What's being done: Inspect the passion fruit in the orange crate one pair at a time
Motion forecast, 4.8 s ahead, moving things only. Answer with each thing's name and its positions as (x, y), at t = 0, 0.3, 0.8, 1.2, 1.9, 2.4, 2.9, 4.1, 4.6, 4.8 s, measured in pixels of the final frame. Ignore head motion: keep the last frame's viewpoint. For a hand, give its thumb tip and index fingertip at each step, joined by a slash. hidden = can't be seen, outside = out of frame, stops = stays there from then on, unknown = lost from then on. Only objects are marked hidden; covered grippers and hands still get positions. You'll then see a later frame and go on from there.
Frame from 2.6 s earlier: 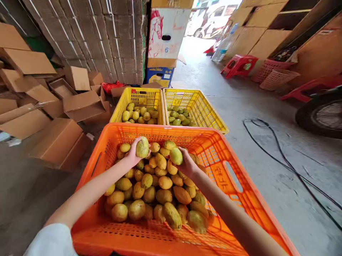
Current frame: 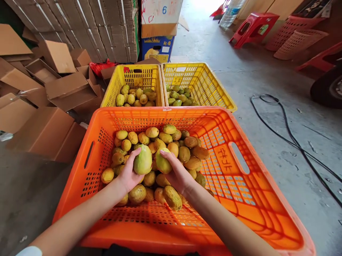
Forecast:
large green-yellow passion fruit: (142, 160) (140, 155) (136, 156) (132, 154) (135, 158) (135, 159) (132, 158) (134, 157) (138, 161) (137, 161)
smaller yellow-green passion fruit: (164, 161) (167, 154) (173, 154) (174, 155) (171, 157) (173, 159) (175, 157) (178, 152) stops
left hand: (140, 149)/(144, 148) (134, 145)/(141, 146) (136, 144)/(140, 146) (129, 142)/(139, 142) (135, 144)/(137, 144) (134, 144)/(140, 147) (130, 146)/(135, 147) (133, 146)/(140, 144) (140, 146)/(143, 148) (138, 145)/(146, 145)
right hand: (160, 150)/(161, 151) (169, 145)/(165, 146) (166, 144)/(169, 142) (169, 142)/(171, 144) (165, 147)/(165, 147) (167, 146)/(167, 149) (175, 145)/(172, 146) (177, 142)/(171, 144) (177, 142)/(170, 146) (176, 142)/(169, 146)

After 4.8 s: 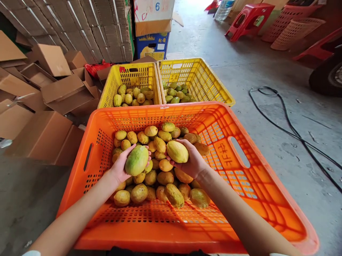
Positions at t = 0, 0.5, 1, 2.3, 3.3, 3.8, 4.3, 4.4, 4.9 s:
left hand: (137, 145)/(145, 145) (133, 142)/(143, 144) (131, 144)/(138, 144) (139, 146)/(141, 147) (133, 146)/(142, 142) (137, 144)/(141, 146) (137, 146)/(138, 145) stops

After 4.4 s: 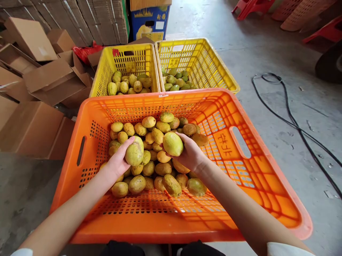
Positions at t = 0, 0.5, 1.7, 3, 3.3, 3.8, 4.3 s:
smaller yellow-green passion fruit: (173, 144) (173, 144) (172, 147) (168, 147) (168, 146) (167, 148) (165, 149)
left hand: (134, 139)/(134, 137) (136, 139)/(135, 136) (133, 138)/(138, 141) (133, 140)/(138, 141) (132, 140)/(139, 142) (133, 144)/(142, 144) (136, 142)/(141, 144)
right hand: (174, 133)/(166, 134) (170, 130)/(167, 132) (168, 133)/(163, 136) (164, 135)/(165, 137) (166, 136)/(164, 136) (163, 137)/(162, 138) (165, 136)/(159, 138)

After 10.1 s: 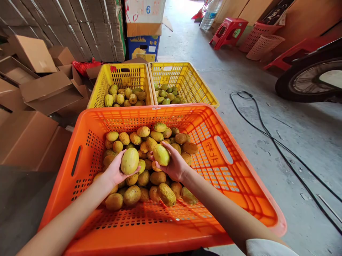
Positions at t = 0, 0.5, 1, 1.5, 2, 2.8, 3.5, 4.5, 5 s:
right hand: (160, 143)/(153, 147) (159, 146)/(153, 148) (161, 143)/(154, 146) (154, 147)/(155, 147) (160, 146)/(155, 148) (158, 146)/(158, 147) (159, 147)/(156, 150) (159, 146)/(153, 149) (156, 144)/(156, 148)

